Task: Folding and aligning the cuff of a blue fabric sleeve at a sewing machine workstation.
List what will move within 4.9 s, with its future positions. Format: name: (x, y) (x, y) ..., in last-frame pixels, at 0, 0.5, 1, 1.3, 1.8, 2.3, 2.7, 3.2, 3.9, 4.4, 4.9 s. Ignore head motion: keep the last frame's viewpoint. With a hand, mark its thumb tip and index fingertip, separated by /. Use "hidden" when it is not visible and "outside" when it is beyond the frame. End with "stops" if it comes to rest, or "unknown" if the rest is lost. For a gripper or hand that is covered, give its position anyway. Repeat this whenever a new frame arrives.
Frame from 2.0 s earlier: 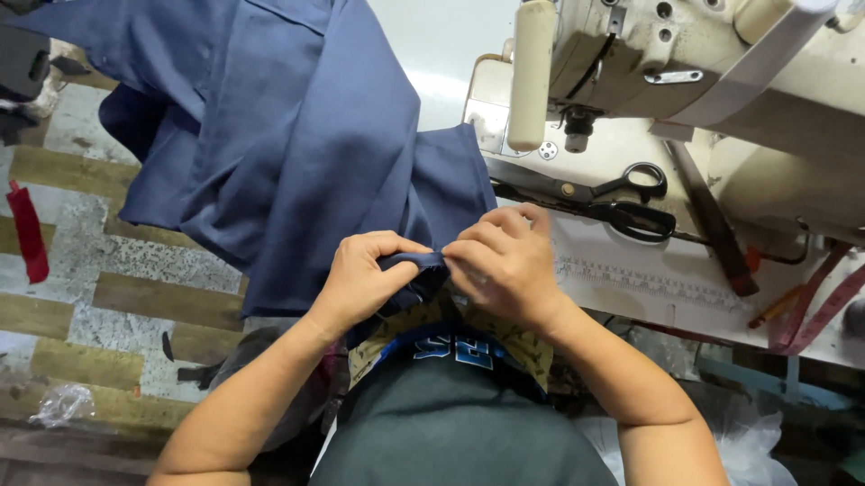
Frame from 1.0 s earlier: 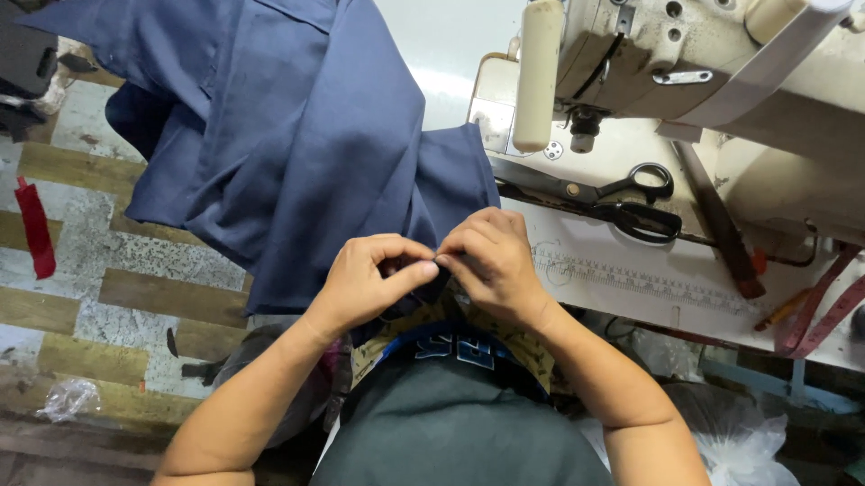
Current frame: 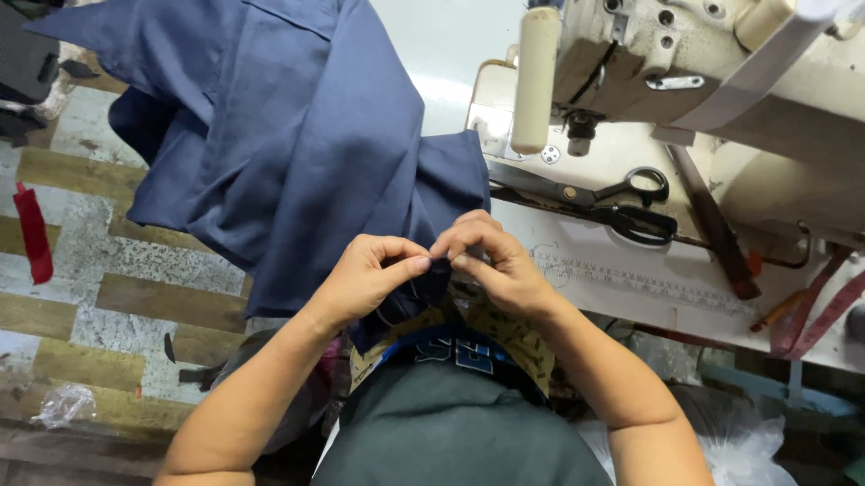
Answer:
left hand: (427, 263)/(435, 263) (422, 264)/(415, 256) (416, 274)/(425, 271) (419, 277)/(426, 274) (407, 257)/(408, 271) (403, 275)/(406, 276) (400, 286)/(409, 280) (365, 272)/(373, 273) (423, 253)/(430, 243) (429, 254)/(433, 245) (420, 256)/(425, 245)
right hand: (450, 255)/(447, 261) (445, 256)/(440, 235) (463, 258)/(459, 261) (449, 256)/(447, 262) (472, 237)/(472, 241) (465, 237)/(463, 240) (447, 254)/(449, 257) (504, 218)/(523, 218) (460, 238)/(459, 228) (437, 239)/(442, 245) (459, 222)/(454, 223)

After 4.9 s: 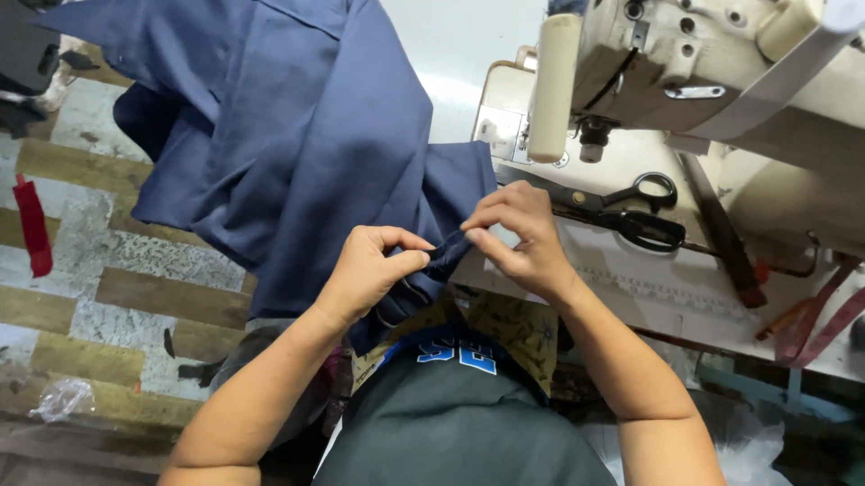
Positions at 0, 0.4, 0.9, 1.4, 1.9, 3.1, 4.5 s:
blue fabric garment: (305, 149) (303, 145) (282, 119) (309, 68) (297, 83) (312, 82) (309, 81)
left hand: (428, 259)/(433, 248) (424, 260)/(429, 248) (318, 175)/(320, 174) (387, 106)/(385, 120) (367, 216)/(366, 209) (397, 199)/(389, 198) (421, 214)/(406, 214)
right hand: (469, 227)/(464, 227) (448, 236)/(452, 237) (430, 212)/(418, 208) (514, 272)/(491, 257) (430, 215)/(422, 211) (449, 212)/(448, 216) (431, 221)/(436, 227)

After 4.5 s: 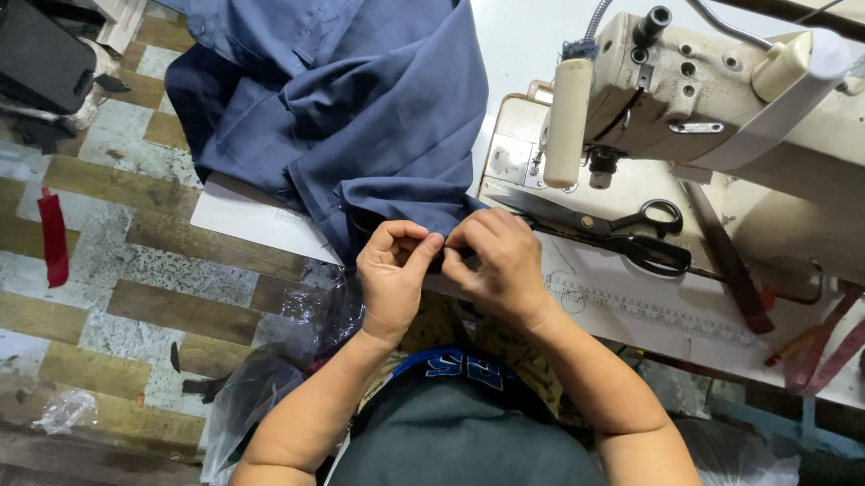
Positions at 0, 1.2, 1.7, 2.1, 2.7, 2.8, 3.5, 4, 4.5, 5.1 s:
blue fabric garment: (341, 111) (341, 116) (343, 121) (343, 119) (336, 124) (332, 120) (337, 127) stops
left hand: (438, 235)/(424, 234) (425, 240)/(426, 230) (455, 269)/(456, 261) (457, 272)/(461, 260) (415, 263)/(419, 249) (420, 267)/(423, 252) (440, 272)/(437, 288) (450, 265)/(443, 286) (437, 262)/(431, 284) (428, 240)/(427, 267)
right hand: (448, 241)/(453, 247) (477, 237)/(474, 237) (492, 249)/(488, 241) (463, 257)/(468, 250) (503, 243)/(510, 238) (488, 257)/(485, 246) (487, 280)/(486, 282) (473, 272)/(473, 276) (495, 263)/(493, 265) (478, 253)/(475, 245)

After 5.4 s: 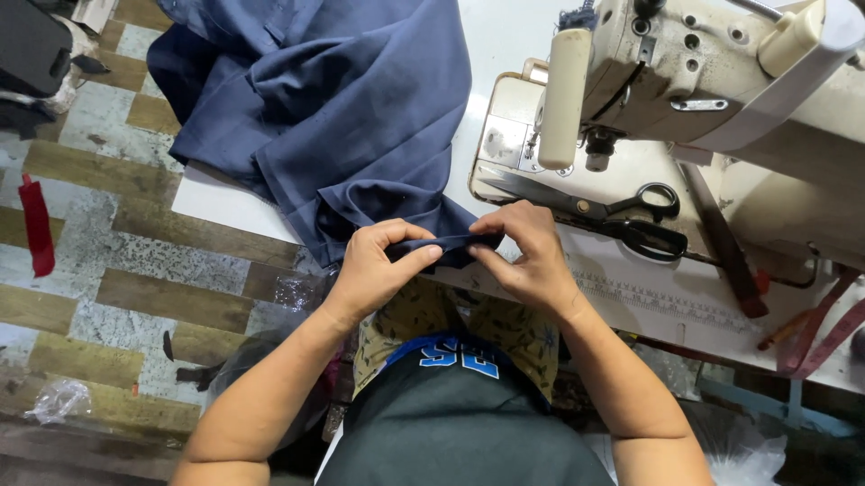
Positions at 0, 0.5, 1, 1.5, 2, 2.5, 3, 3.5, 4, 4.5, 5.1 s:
left hand: (438, 250)/(437, 247) (438, 256)/(442, 247) (436, 258)/(427, 233) (438, 267)/(421, 243) (433, 269)/(411, 236) (434, 269)/(419, 245) (420, 257)/(422, 251) (421, 256)/(429, 258) (419, 259)/(427, 264) (382, 255)/(390, 261) (424, 244)/(424, 240)
right hand: (468, 244)/(468, 230) (453, 244)/(458, 247) (449, 249)/(453, 248) (468, 225)/(475, 225) (456, 234)/(460, 237) (429, 252)/(434, 251) (455, 249)/(455, 232) (442, 256)/(444, 255) (457, 245)/(451, 248) (487, 222)/(490, 224) (467, 255)/(466, 254)

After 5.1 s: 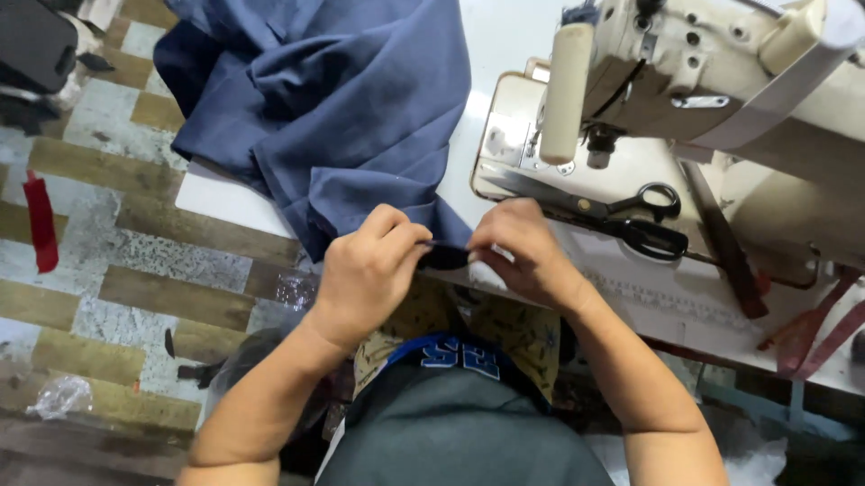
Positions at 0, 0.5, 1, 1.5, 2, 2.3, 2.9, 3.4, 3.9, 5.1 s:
left hand: (425, 241)/(425, 237) (440, 256)/(441, 246) (443, 255)/(449, 241) (444, 253)/(449, 241) (440, 256)/(447, 242) (442, 254)/(449, 242) (435, 257)/(444, 242) (439, 259)/(446, 244) (418, 254)/(423, 243) (468, 287)/(459, 291)
right hand: (468, 253)/(467, 252) (553, 248)/(553, 232) (471, 246)/(466, 244) (461, 242)/(459, 238) (476, 241)/(475, 237) (466, 244)/(467, 239) (508, 224)/(515, 224) (458, 247)/(460, 248) (480, 241)/(479, 236) (475, 266)/(478, 269)

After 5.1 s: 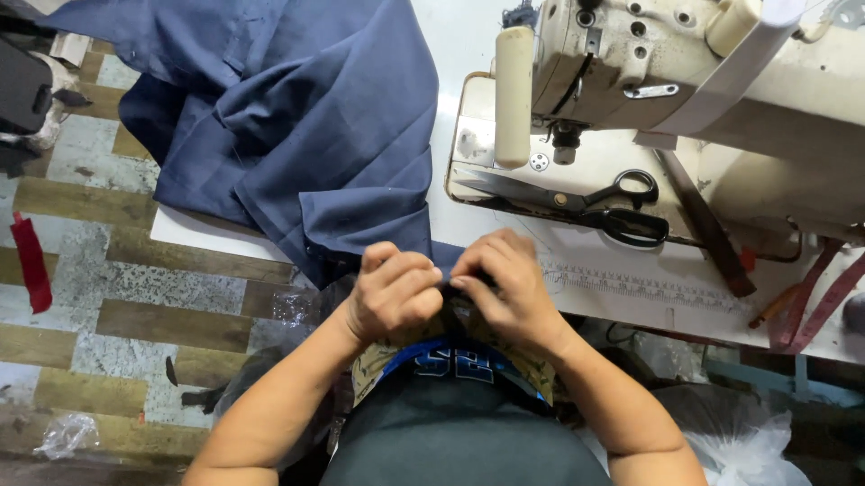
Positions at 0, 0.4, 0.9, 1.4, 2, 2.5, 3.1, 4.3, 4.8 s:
blue fabric garment: (288, 130) (290, 128) (292, 129) (294, 130) (297, 135) (297, 131) (295, 138) (255, 139) (240, 147)
left hand: (443, 296)/(436, 300) (437, 302)/(433, 303) (435, 284)/(443, 287) (439, 278)/(441, 286) (444, 281)/(442, 289) (420, 278)/(426, 281) (450, 279)/(451, 268) (426, 292)/(428, 282) (431, 283)/(435, 276)
right hand: (452, 273)/(456, 276) (505, 271)/(502, 273) (504, 266)/(505, 272) (470, 275)/(474, 276) (461, 291)/(464, 296) (465, 285)/(471, 264) (487, 267)/(485, 265) (451, 267)/(455, 269) (435, 275)/(435, 275)

